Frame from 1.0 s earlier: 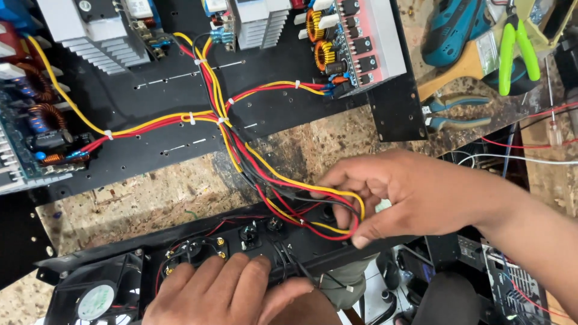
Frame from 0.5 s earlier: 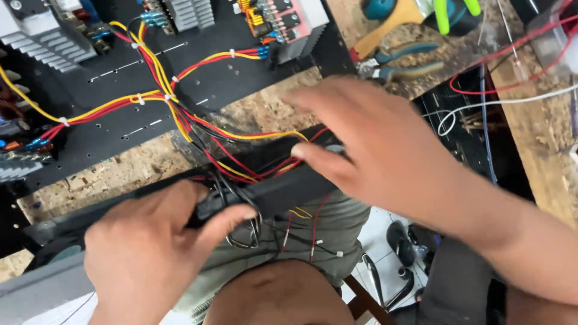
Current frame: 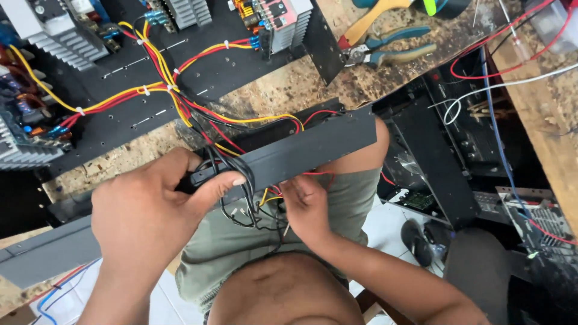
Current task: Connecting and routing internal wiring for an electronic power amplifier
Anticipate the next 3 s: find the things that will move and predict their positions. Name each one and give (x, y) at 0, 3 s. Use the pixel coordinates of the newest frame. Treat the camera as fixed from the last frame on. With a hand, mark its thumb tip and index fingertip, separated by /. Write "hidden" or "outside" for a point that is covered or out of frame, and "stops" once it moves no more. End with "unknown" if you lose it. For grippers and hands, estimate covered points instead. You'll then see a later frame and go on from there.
black metal amplifier panel with fans: (199, 185) (189, 155)
red, yellow and black wire bundle: (221, 129) (195, 113)
left hand: (237, 179)/(184, 183) (194, 180)/(180, 138)

